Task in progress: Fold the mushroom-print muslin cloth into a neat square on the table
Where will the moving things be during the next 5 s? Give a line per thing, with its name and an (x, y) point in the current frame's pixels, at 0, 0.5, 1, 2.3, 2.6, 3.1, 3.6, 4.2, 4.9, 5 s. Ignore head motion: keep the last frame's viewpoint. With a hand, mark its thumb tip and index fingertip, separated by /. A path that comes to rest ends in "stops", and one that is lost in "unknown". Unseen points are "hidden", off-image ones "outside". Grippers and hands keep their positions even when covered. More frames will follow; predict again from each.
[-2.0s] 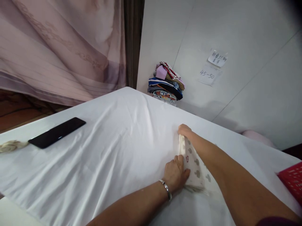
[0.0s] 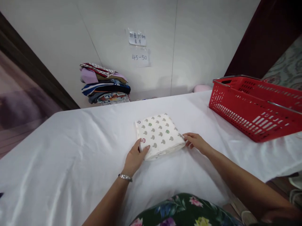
mushroom-print muslin cloth: (159, 134) (159, 133) (156, 135) (156, 138) (156, 137) (161, 140) (158, 140) (160, 141) (158, 145) (158, 145)
left hand: (147, 146)/(141, 140) (149, 148)/(139, 140) (141, 145)/(132, 139) (153, 147)/(148, 138) (146, 148)/(141, 140) (144, 148)/(136, 144) (146, 150)/(136, 145) (144, 153)/(135, 146) (146, 156)/(136, 148) (146, 157)/(137, 148)
right hand: (184, 136)/(182, 138) (180, 139)/(180, 135) (177, 145)/(177, 135) (162, 129)/(163, 122) (165, 130)/(166, 123) (178, 140)/(178, 130) (172, 155)/(167, 146) (179, 144)/(179, 134) (139, 132)/(139, 126) (139, 132)/(139, 126)

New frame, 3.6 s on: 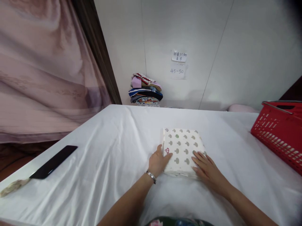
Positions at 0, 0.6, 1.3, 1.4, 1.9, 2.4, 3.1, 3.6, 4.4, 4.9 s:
mushroom-print muslin cloth: (183, 148) (185, 150) (181, 153) (181, 154) (183, 155) (183, 151) (183, 154) (184, 151) (189, 163) (175, 157)
left hand: (170, 153)/(161, 146) (168, 156)/(160, 146) (169, 159)/(160, 148) (168, 159)/(161, 148) (170, 159)/(161, 148) (170, 157)/(161, 147) (173, 155)/(169, 151) (165, 150)/(160, 145) (156, 131)/(155, 130) (156, 137)/(152, 134)
right hand: (196, 168)/(191, 158) (205, 160)/(207, 150) (166, 135)/(166, 129) (165, 135)/(166, 129) (172, 143)/(171, 137) (207, 181)/(203, 164) (177, 175)/(178, 158) (192, 167)/(194, 149) (211, 134)/(206, 125) (188, 140)/(192, 133)

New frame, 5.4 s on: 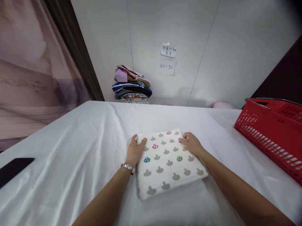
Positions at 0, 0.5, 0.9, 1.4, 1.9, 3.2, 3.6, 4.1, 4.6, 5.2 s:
mushroom-print muslin cloth: (167, 158) (167, 158) (168, 158) (168, 158) (168, 159) (168, 157) (160, 152) (158, 153) (162, 155) (161, 153)
left hand: (145, 138)/(136, 135) (146, 139)/(137, 134) (146, 139)/(137, 135) (146, 140)/(138, 135) (146, 140)/(138, 135) (147, 140)/(138, 135) (139, 134)/(131, 129) (137, 137)/(132, 134) (139, 166)/(133, 155) (132, 183)/(139, 162)
right hand: (181, 138)/(184, 139) (183, 138)/(185, 142) (184, 139)/(186, 143) (182, 135)/(184, 140) (176, 136)/(178, 126) (174, 145)/(177, 134) (169, 146)/(172, 136) (167, 146)/(170, 136) (175, 146)/(172, 140) (175, 145)/(173, 138)

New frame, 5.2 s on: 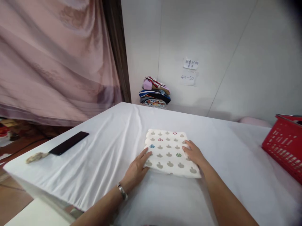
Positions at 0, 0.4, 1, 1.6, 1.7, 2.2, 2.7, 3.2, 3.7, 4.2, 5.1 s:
mushroom-print muslin cloth: (170, 151) (159, 146) (158, 142) (158, 142) (158, 142) (158, 142) (158, 142) (158, 143) (158, 143) (158, 143) (161, 145)
left hand: (144, 166)/(151, 152) (130, 149)/(137, 140) (177, 164)/(178, 158) (174, 154)/(172, 157) (175, 156)/(173, 158) (177, 157)/(174, 153) (176, 150)/(175, 150) (180, 154)/(177, 152) (181, 158)/(178, 150) (181, 162)/(179, 155) (133, 156)/(136, 143)
right hand: (184, 147)/(184, 142) (184, 145)/(183, 142) (184, 145)/(184, 147) (183, 146)/(184, 147) (183, 145)/(184, 147) (182, 144)/(183, 146) (183, 144)/(184, 146) (183, 145)/(183, 146) (184, 139)/(184, 145) (182, 139)/(183, 143) (159, 170)/(154, 160)

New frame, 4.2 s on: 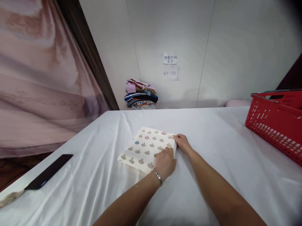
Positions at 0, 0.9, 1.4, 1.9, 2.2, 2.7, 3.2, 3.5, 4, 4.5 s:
mushroom-print muslin cloth: (149, 147) (152, 149) (153, 150) (152, 149) (151, 150) (150, 150) (150, 151) (152, 151) (153, 151) (159, 145)
left hand: (175, 160)/(172, 154) (124, 168)/(125, 153) (123, 160)/(127, 152) (122, 160)/(127, 151) (123, 161)/(126, 150) (158, 162)/(156, 151) (157, 162)/(155, 150) (157, 162)/(155, 151) (155, 162)/(155, 153) (155, 164)/(156, 158)
right hand: (173, 136)/(174, 140) (152, 175)/(146, 167) (169, 176)/(153, 171) (164, 178)/(154, 171) (164, 178)/(155, 172) (163, 180)/(157, 172) (144, 139)/(142, 132) (147, 139)/(148, 132) (155, 134)/(162, 135) unknown

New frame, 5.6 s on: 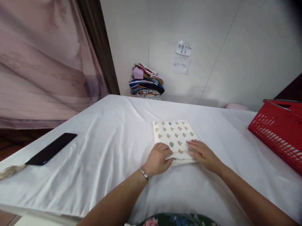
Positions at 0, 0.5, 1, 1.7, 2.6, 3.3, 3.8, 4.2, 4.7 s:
left hand: (172, 159)/(174, 157) (173, 157)/(174, 157) (175, 161)/(175, 159) (160, 142)/(161, 143) (159, 140)/(155, 137) (157, 122)/(152, 120) (158, 123)/(155, 119) (169, 132)/(164, 125) (169, 131)/(163, 125)
right hand: (191, 154)/(186, 146) (191, 158)/(184, 152) (191, 161)/(185, 156) (190, 163)/(185, 158) (168, 166)/(162, 159) (170, 164)/(160, 159) (170, 164)/(160, 158) (170, 167)/(162, 158) (172, 128)/(173, 121)

